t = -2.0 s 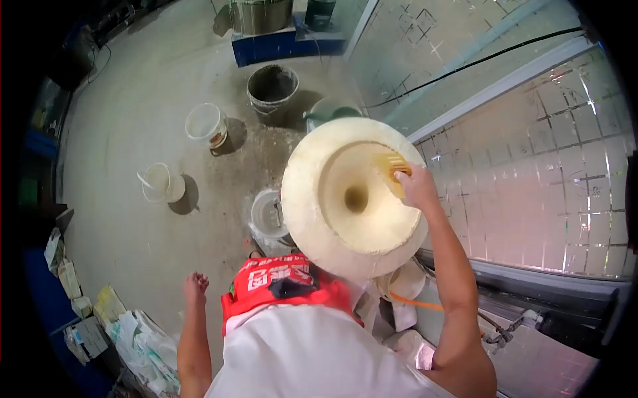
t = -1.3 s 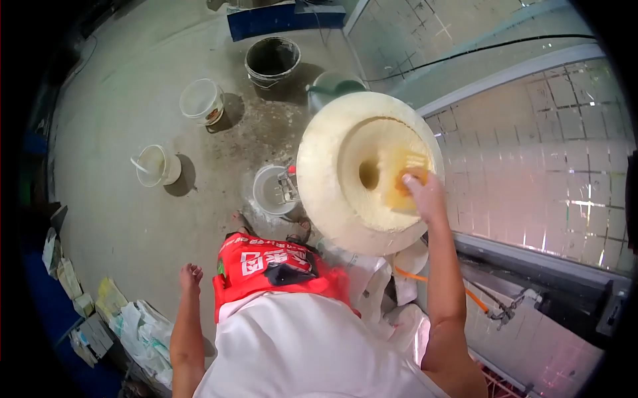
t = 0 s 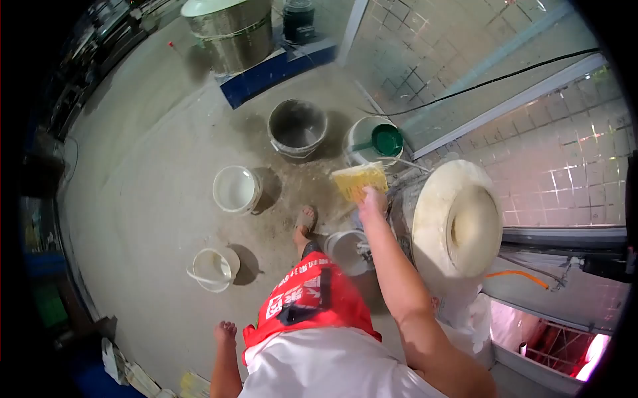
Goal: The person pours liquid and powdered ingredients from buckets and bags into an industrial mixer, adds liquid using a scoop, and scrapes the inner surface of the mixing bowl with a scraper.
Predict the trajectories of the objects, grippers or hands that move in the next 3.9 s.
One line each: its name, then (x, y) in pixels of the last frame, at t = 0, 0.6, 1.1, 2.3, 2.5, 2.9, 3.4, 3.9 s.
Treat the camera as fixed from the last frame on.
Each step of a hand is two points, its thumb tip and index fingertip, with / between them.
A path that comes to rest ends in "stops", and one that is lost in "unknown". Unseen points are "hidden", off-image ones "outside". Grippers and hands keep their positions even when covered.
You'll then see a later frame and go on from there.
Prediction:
dark grey bucket: (297, 128) (297, 128) (297, 128) (334, 178) (339, 178) (339, 178) (339, 177) (351, 190)
translucent white hose: (410, 164) (410, 164) (418, 166) (391, 169) (376, 179) (385, 167) (380, 177) (380, 177)
left hand: (223, 321)/(225, 323) (238, 183)/(239, 187) (274, 135)/(274, 140) (308, 189)/(307, 187) (315, 189)/(312, 187) (315, 188)/(311, 187) (313, 188)/(309, 188) (271, 187)/(270, 184)
right hand: (367, 186)/(369, 181) (366, 135)/(374, 136) (391, 155)/(399, 148) (409, 141)/(418, 149) (389, 154)/(398, 161) (357, 160)/(360, 157) (351, 203)/(353, 198) (386, 286)/(388, 279)

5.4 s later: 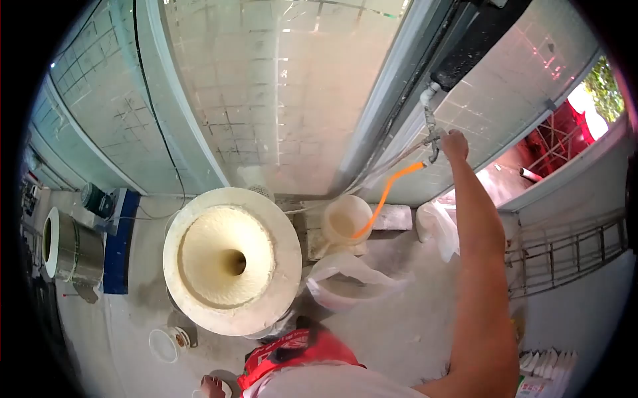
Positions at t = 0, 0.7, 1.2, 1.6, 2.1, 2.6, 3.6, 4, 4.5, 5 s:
left hand: (205, 374)/(206, 375) (215, 361)/(212, 358) (225, 379)/(223, 375) (220, 382)/(217, 379) (195, 395)/(194, 392) outside outside outside outside outside
right hand: (441, 131)/(452, 134) (443, 132)/(445, 132) (441, 129)/(445, 130) (318, 249)/(319, 240) (285, 280)/(286, 275) (218, 300)/(210, 295) (213, 286)/(209, 271) (253, 349)/(250, 342) (351, 365)/(353, 366) (308, 380)/(307, 377)

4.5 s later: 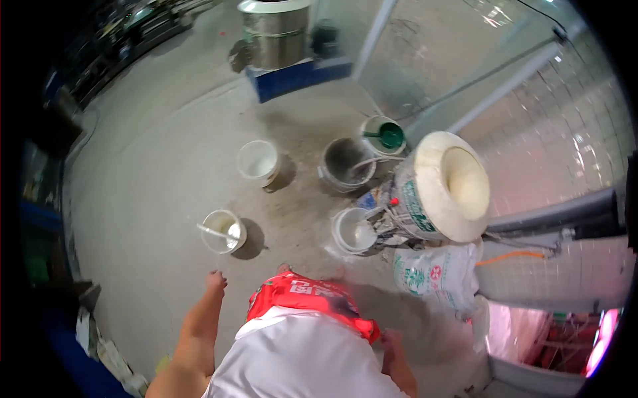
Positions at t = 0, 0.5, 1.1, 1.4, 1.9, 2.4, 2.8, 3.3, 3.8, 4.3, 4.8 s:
left hand: (221, 272)/(219, 270) (243, 228)/(243, 226) (227, 251)/(227, 248) (237, 238)/(237, 235) (228, 251)/(228, 248) (233, 251)/(232, 247) (245, 265)/(243, 261) (248, 270)/(244, 267) (261, 249)/(259, 246) (251, 272)/(248, 270) (255, 272)/(252, 270)
right hand: (385, 329)/(385, 332) (387, 304)/(388, 301) (373, 316)/(371, 317) (379, 306)/(379, 304) (372, 316)/(370, 317) (378, 307)/(377, 307) (399, 298)/(397, 299) (398, 295)/(396, 298) (403, 292)/(400, 295) (403, 284)/(400, 288) (405, 290)/(401, 294)

